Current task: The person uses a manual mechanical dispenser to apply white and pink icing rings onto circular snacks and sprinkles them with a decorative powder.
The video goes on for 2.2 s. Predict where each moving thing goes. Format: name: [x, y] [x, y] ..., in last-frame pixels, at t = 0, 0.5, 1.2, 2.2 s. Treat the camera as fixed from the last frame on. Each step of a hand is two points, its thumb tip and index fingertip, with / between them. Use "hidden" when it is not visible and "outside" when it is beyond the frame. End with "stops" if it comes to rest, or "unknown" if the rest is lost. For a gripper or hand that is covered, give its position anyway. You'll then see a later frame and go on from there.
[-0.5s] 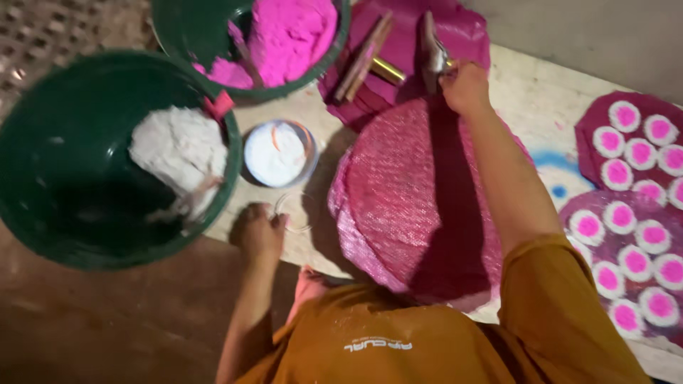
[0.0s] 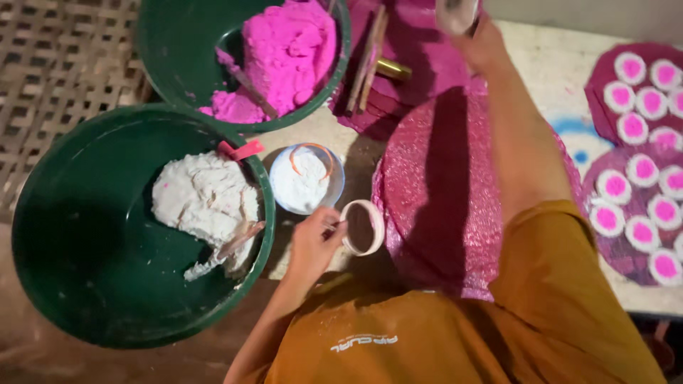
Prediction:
manual dough press dispenser: [457, 15] [439, 212] outside [150, 316]
white plastic ring: [362, 227] [391, 236] [472, 260] hidden
wooden spatula with white dough residue: [229, 247] [229, 247] [229, 247] [208, 222]
left hand: [343, 227]/[337, 224] [460, 238]/[460, 207] [373, 346]/[375, 317] [167, 296]/[139, 287]
right hand: [450, 35]/[462, 14] [500, 258]/[495, 228] outside/[542, 373] [259, 228]/[253, 224]

